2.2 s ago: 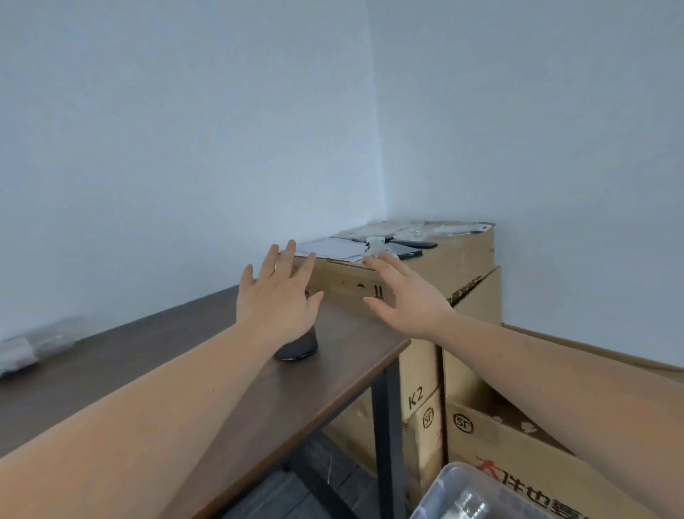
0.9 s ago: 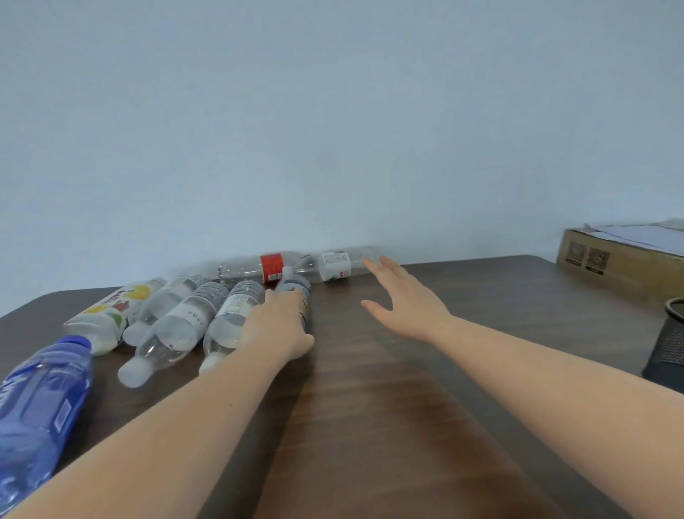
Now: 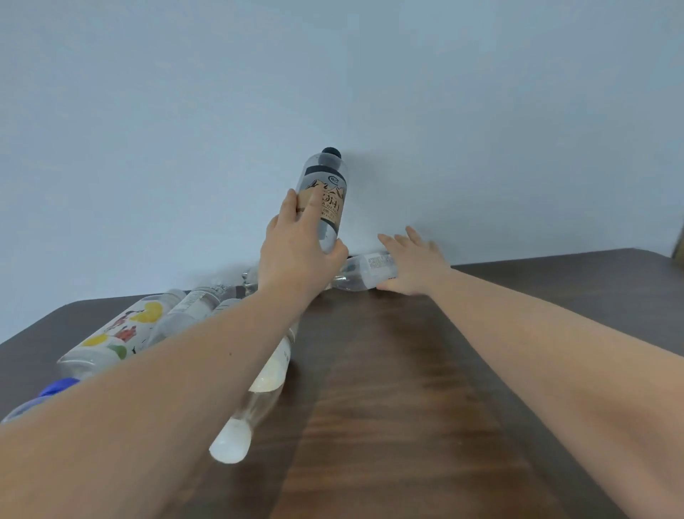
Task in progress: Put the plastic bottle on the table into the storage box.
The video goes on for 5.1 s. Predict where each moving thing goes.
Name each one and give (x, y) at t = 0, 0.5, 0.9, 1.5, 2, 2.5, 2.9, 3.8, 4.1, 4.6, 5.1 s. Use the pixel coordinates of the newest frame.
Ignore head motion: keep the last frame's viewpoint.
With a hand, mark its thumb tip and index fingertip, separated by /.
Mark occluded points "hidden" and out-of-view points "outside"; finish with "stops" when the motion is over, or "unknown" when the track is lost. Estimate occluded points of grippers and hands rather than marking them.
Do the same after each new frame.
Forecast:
black-capped bottle with tan label: (322, 201) (318, 192) (414, 164) outside hidden hidden hidden outside outside stops
clear water bottle with white, red and green label: (374, 270) (417, 276) (578, 176) outside hidden hidden hidden hidden hidden hidden hidden
left hand: (334, 236)/(317, 185) (333, 227)/(315, 178) (429, 216)/(401, 153) outside unknown
right hand: (376, 282)/(380, 233) (416, 291)/(422, 257) (573, 196)/(623, 176) unknown

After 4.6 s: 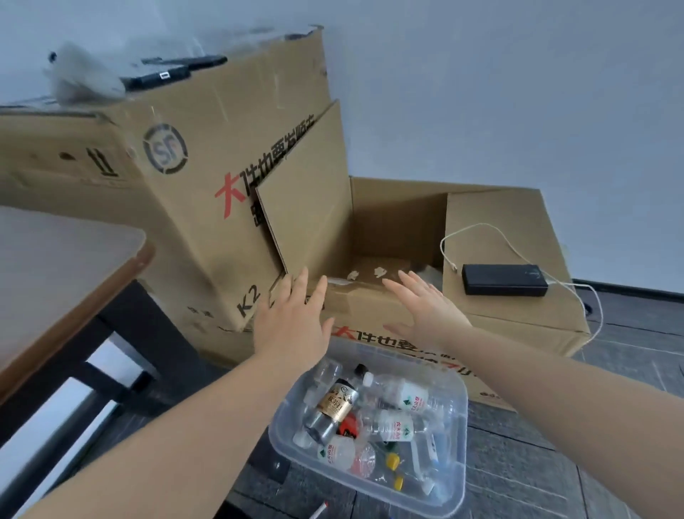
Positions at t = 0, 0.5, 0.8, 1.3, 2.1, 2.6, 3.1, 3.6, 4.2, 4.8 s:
left hand: (335, 310)/(324, 266) (250, 210)/(216, 110) outside unknown
right hand: (384, 320)/(384, 273) (325, 222)/(321, 135) outside unknown

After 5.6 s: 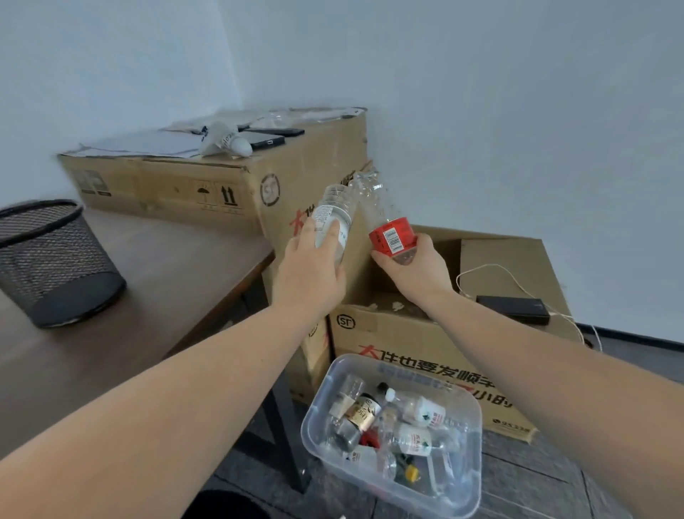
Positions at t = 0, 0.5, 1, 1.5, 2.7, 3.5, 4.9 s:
clear bottle with white and grey label: (331, 223) (360, 302) (362, 359) (357, 371) (343, 396) stops
empty cola bottle with red label: (386, 223) (408, 285) (408, 327) (420, 387) (421, 467) stops
left hand: (341, 259)/(331, 212) (370, 325)/(363, 292) (370, 376)/(360, 339) (369, 373)/(361, 345) (360, 257)/(357, 219) unknown
right hand: (374, 250)/(402, 239) (398, 307)/(420, 300) (399, 348)/(421, 342) (416, 404)/(435, 388) (388, 276)/(399, 237) outside unknown

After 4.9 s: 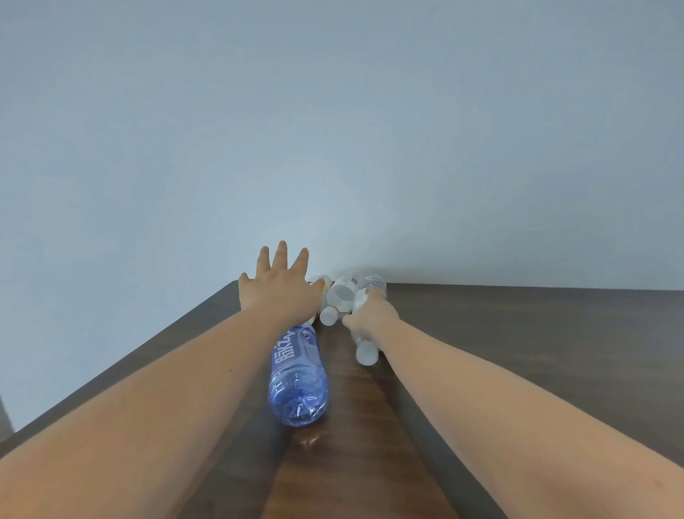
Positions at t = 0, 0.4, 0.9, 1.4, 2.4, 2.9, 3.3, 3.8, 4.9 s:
clear bottle with white and grey label: (369, 312) (422, 287) (480, 301) outside hidden hidden hidden hidden hidden
blue drink bottle: (297, 372) (297, 372) (319, 354) (602, 327) hidden outside outside outside outside
left hand: (320, 275)/(304, 243) (366, 321)/(308, 274) (335, 378)/(336, 346) (641, 416)/(636, 318) unknown
right hand: (349, 321)/(375, 292) (402, 299)/(427, 262) (453, 313)/(480, 271) outside unknown

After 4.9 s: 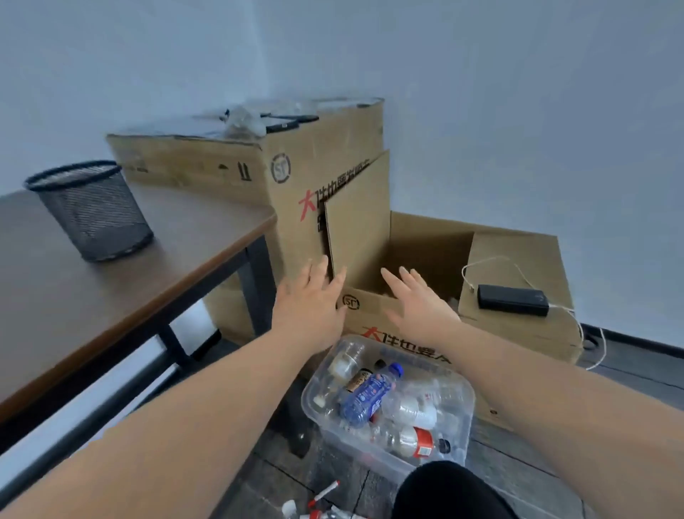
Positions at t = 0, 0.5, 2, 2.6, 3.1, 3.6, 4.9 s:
bottle with yellow fruit label: hidden hidden hidden hidden hidden outside (365, 326)
clear water bottle with white, red and green label: hidden hidden hidden hidden outside (118, 29) (418, 311)
left hand: (347, 298)/(344, 259) (21, 196)/outside unknown
right hand: (386, 306)/(384, 263) (145, 200)/(131, 100) unknown

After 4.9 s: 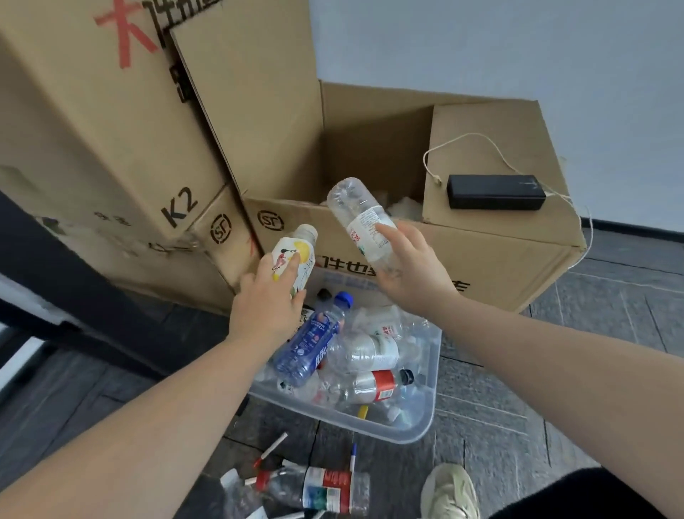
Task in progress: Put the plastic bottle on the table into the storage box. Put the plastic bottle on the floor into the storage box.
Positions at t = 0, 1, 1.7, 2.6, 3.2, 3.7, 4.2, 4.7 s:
bottle with yellow fruit label: (292, 260) (296, 307) (292, 314) stops
clear water bottle with white, red and green label: (368, 227) (358, 287) (354, 298) stops
red-capped bottle with landscape label: (316, 489) (316, 489) (316, 489) (316, 489) (267, 457) (235, 439) (241, 386) (334, 268)
white-capped clear bottle with white label: (243, 501) (243, 501) (243, 501) (243, 501) (243, 501) outside (187, 500) (238, 382)
left hand: (302, 287)/(294, 249) (293, 310)/(278, 282) (267, 386)/(250, 350) (248, 511)/(227, 478) (271, 517)/(219, 495) outside/(226, 490) (216, 512)/(170, 453) (263, 401)/(222, 340)
right hand: (377, 268)/(380, 222) (372, 302)/(354, 268) (293, 364)/(276, 320) outside/(282, 462) (267, 497)/(260, 440) (225, 482)/(235, 416) (228, 439)/(240, 364) (334, 305)/(343, 244)

